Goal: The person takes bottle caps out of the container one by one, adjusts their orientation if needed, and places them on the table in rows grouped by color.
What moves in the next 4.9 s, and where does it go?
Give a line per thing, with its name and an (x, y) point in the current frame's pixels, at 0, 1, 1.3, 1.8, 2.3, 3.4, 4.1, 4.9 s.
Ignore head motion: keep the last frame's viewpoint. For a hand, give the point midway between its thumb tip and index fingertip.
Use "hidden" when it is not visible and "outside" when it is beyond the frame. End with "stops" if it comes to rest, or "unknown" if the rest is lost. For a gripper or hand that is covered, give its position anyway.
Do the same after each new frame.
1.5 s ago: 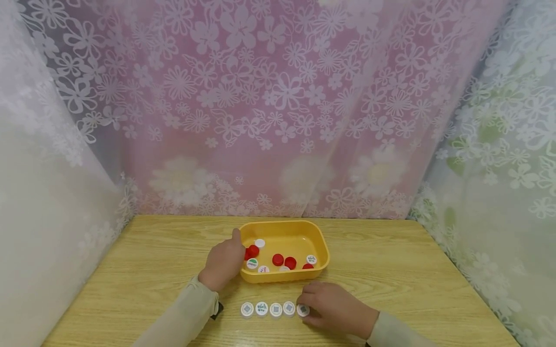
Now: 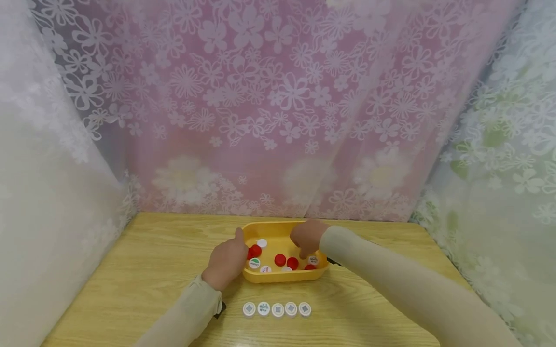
white bottle cap with green lettering: (314, 260) (311, 262) (307, 254) (304, 251) (300, 249) (262, 307) (248, 341) (248, 330)
right hand: (307, 253) (316, 265) (313, 257) (308, 252) (308, 250) (268, 306) (253, 345) (262, 337)

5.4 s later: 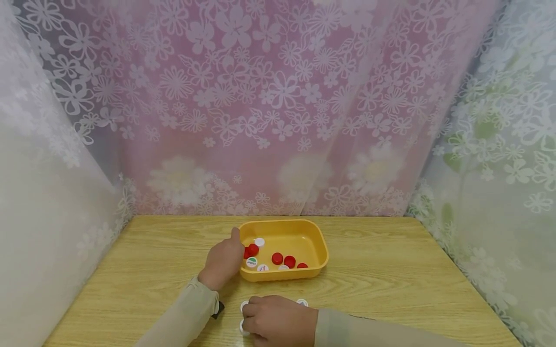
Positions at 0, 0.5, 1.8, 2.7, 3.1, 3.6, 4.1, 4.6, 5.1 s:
plain white bottle cap: (259, 242) (259, 242) hidden (258, 248) (258, 249) (259, 239) (260, 310) (258, 337) (258, 328)
right hand: (256, 335) (258, 285) unknown

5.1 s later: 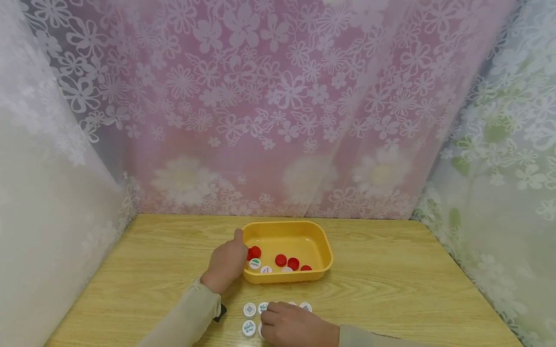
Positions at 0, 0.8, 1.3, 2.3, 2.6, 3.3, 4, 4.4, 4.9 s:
white bottle cap with green stripe: (255, 263) (255, 263) (260, 260) (270, 254) (271, 253) (262, 239) (285, 338) (284, 339) (278, 331)
right hand: (270, 346) (272, 256) (265, 263) (276, 257) (277, 258) (268, 245) (291, 345) stops

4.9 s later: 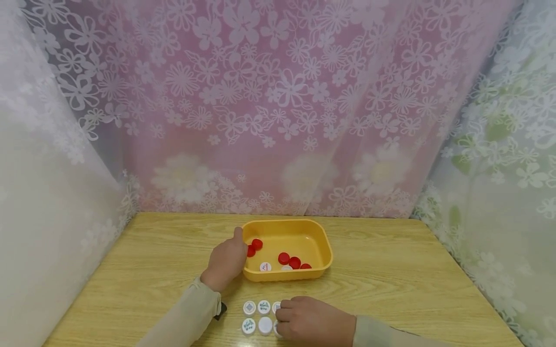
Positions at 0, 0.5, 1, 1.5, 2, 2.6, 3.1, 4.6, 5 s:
white bottle cap with pink print: (266, 267) (266, 267) (266, 267) hidden hidden (266, 258) (268, 253) (295, 332) (294, 326)
right hand: (287, 344) (282, 315) (274, 257) unknown

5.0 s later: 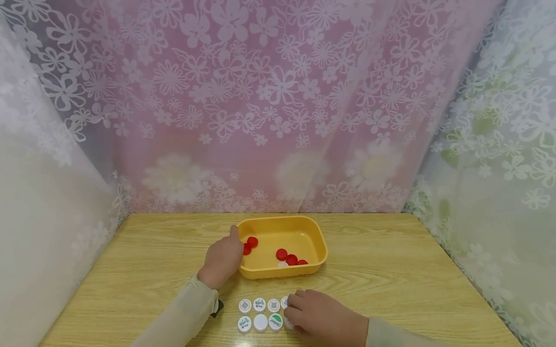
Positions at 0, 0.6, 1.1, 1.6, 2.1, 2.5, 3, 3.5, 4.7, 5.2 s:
white bottle cap with gray QR code: (283, 264) (283, 264) (283, 264) (283, 259) (283, 253) (298, 293) (309, 319) (303, 318) stops
right hand: (295, 322) (288, 258) (288, 261) (277, 269) (283, 256) (304, 295) (313, 320) (310, 326) (295, 261) (289, 253)

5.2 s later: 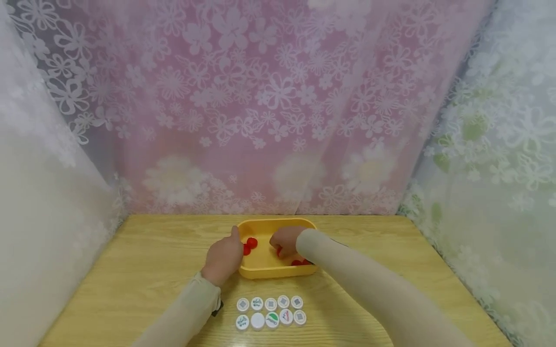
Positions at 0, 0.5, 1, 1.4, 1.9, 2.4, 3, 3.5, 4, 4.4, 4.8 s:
red bottle cap: (280, 252) (271, 244) (270, 242) (271, 243) (270, 242) (266, 230) hidden hidden hidden (245, 337) (245, 337)
left hand: (244, 239) (244, 237) (244, 239) (247, 239) (255, 251) stops
right hand: (286, 253) (278, 248) (277, 248) (278, 247) (277, 248) (269, 236) outside outside outside (273, 272) (316, 257)

